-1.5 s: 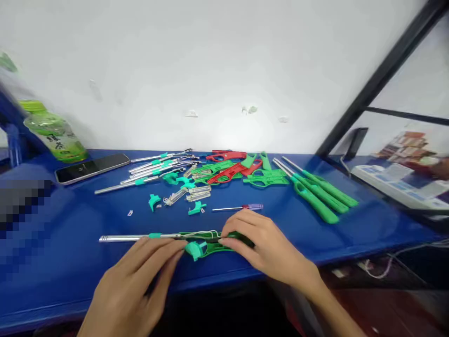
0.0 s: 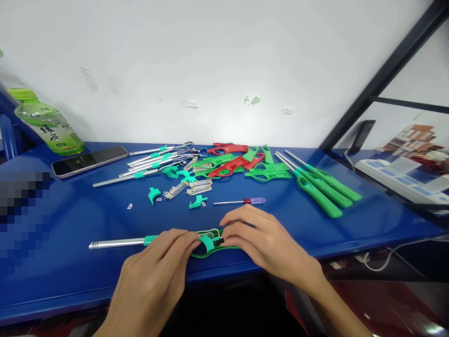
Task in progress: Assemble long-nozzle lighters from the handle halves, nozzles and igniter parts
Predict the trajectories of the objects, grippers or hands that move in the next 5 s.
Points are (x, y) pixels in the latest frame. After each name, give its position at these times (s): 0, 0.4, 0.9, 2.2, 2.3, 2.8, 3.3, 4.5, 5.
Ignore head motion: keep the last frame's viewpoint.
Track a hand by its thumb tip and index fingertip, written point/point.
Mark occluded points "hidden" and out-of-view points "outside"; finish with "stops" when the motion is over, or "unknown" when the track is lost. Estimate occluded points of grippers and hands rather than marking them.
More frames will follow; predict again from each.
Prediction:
metal nozzle with teal collar: (137, 242) (140, 237) (141, 235) (144, 234) (144, 234) (144, 234) (147, 230) stops
left hand: (191, 243)/(198, 238) (179, 245)/(198, 235) (182, 244)/(197, 234) (184, 244)/(197, 236) (186, 244)/(197, 236) (181, 245)/(197, 233) (178, 238)/(198, 230) (196, 249)/(201, 236) (195, 245)/(201, 234)
right hand: (224, 242)/(224, 241) (222, 248)/(224, 246) (226, 240)/(219, 241) (218, 228)/(216, 228) (218, 222)/(216, 222) (223, 242)/(222, 242) (222, 246)/(222, 245) (222, 254)/(224, 255) (223, 256)/(219, 247)

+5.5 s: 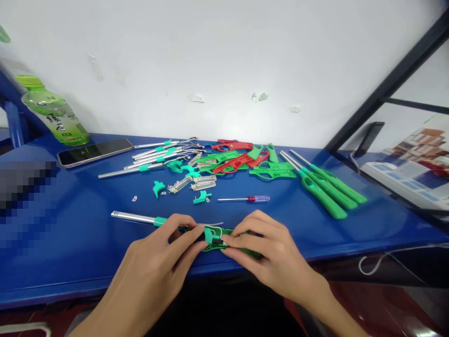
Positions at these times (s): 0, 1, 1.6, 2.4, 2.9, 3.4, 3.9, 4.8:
open green handle half: (225, 240) (225, 238) (227, 250) stops
metal nozzle with teal collar: (154, 221) (102, 240) (105, 253) stops
teal trigger: (210, 235) (211, 236) (217, 248) stops
black piezo igniter with wire: (218, 242) (223, 239) (230, 252) stops
left hand: (198, 239)/(205, 232) (179, 235)/(187, 233) (166, 246)/(206, 232) (162, 248)/(209, 236) (163, 248)/(209, 236) (165, 249)/(202, 239) stops
right hand: (226, 251)/(221, 245) (230, 244)/(224, 235) (237, 236)/(216, 229) (236, 234)/(220, 225) (249, 236)/(218, 239) (252, 239)/(222, 242) (247, 237)/(222, 244) (242, 236)/(223, 236)

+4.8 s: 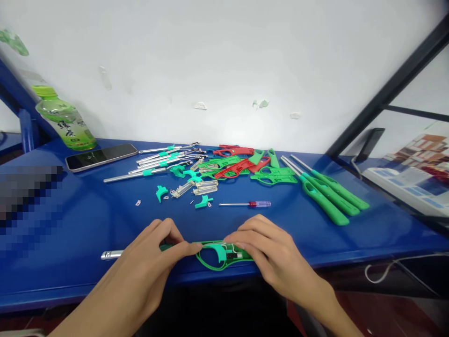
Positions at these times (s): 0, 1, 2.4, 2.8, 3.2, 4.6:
metal nozzle with teal collar: (112, 255) (156, 245) stops
clear gas tank: (206, 191) (204, 189) (205, 184) (204, 189) (204, 192) (202, 203)
small white valve lever: (138, 203) (138, 203) (187, 180) (192, 185) (193, 192) (195, 202)
left hand: (167, 252)/(205, 244) (130, 194)/(139, 199) (186, 181)/(188, 187) (195, 185)/(193, 187) (198, 186)/(191, 190) (192, 202)/(165, 211)
right hand: (243, 241)/(224, 241) (219, 194)/(211, 191) (205, 192)/(203, 186) (205, 195)/(201, 189) (207, 195)/(200, 190) (212, 200)/(204, 199)

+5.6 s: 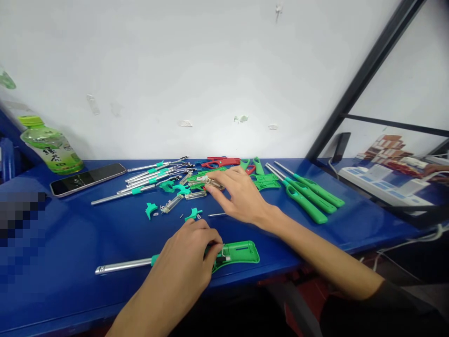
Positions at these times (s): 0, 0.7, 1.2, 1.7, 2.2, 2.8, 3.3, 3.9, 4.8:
open green handle half: (230, 254) (232, 256) (232, 258) (231, 259) (232, 260) (232, 261) (232, 260) (233, 269) (229, 257)
black piezo igniter with wire: (223, 259) (225, 261) (224, 262) (223, 262) (224, 264) (224, 264) (224, 264) (224, 271) (221, 260)
clear gas tank: (213, 183) (245, 233) (241, 237) (239, 238) (240, 238) (237, 240) (239, 238) (237, 240) (237, 245)
small white valve lever: (203, 180) (232, 236) (227, 240) (226, 241) (227, 241) (225, 242) (227, 241) (224, 242) (223, 249)
left hand: (217, 240)/(222, 252) (217, 243)/(226, 246) (216, 244)/(226, 247) (217, 243)/(226, 248) (217, 244)/(225, 247) (216, 244)/(225, 247) (215, 242)/(222, 245) (215, 244)/(224, 247) (215, 263)/(214, 250)
right hand: (207, 187)/(202, 180) (247, 232)/(242, 232) (244, 237)/(238, 235) (242, 241)/(235, 237) (246, 236)/(237, 236) (243, 241)/(235, 237) (244, 238)/(236, 236) (242, 242)/(233, 238) (240, 243)/(233, 243)

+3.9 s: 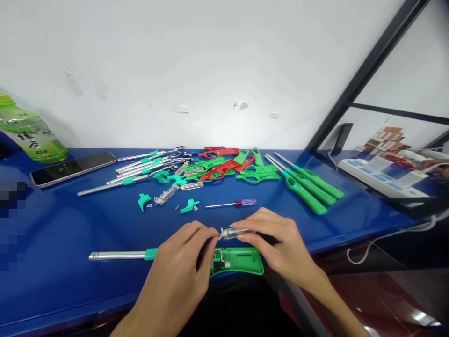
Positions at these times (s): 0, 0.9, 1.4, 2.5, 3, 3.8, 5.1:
open green handle half: (230, 261) (227, 249) (226, 248) (225, 247) stops
black piezo igniter with wire: (221, 265) (217, 254) (216, 252) hidden hidden hidden hidden
clear gas tank: (235, 232) (234, 237) (230, 240) stops
left hand: (212, 236)/(221, 239) (212, 255)/(210, 242) (211, 256)/(214, 244) (209, 255)/(219, 245) (209, 252)/(216, 242) (206, 252)/(223, 236) (205, 250)/(218, 235)
right hand: (240, 234)/(231, 230) (238, 234)/(231, 235) (236, 239)/(224, 235) (235, 244)/(237, 246) (236, 234)/(235, 239) (237, 223)/(238, 231) (238, 267)/(235, 239)

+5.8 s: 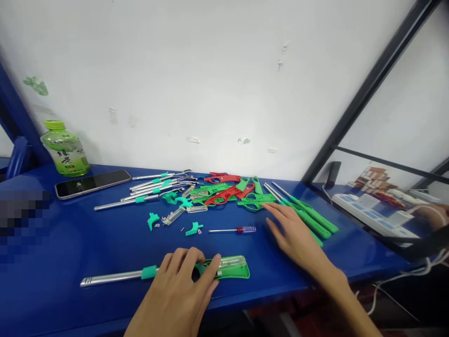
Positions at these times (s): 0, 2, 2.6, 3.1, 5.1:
open green handle half: (222, 269) (213, 270) (205, 275) (210, 274) (221, 274)
metal nozzle with teal collar: (134, 274) (121, 275) (79, 282) (87, 280) (157, 263)
teal trigger: hidden (200, 271) (197, 275) (200, 273) (214, 275)
green handle cover half: hidden hidden (213, 259) (210, 267) (220, 266)
left hand: (205, 278)/(219, 259) (189, 270)/(198, 235) (164, 257)/(177, 251) (166, 266)/(177, 262) (155, 268)/(169, 247)

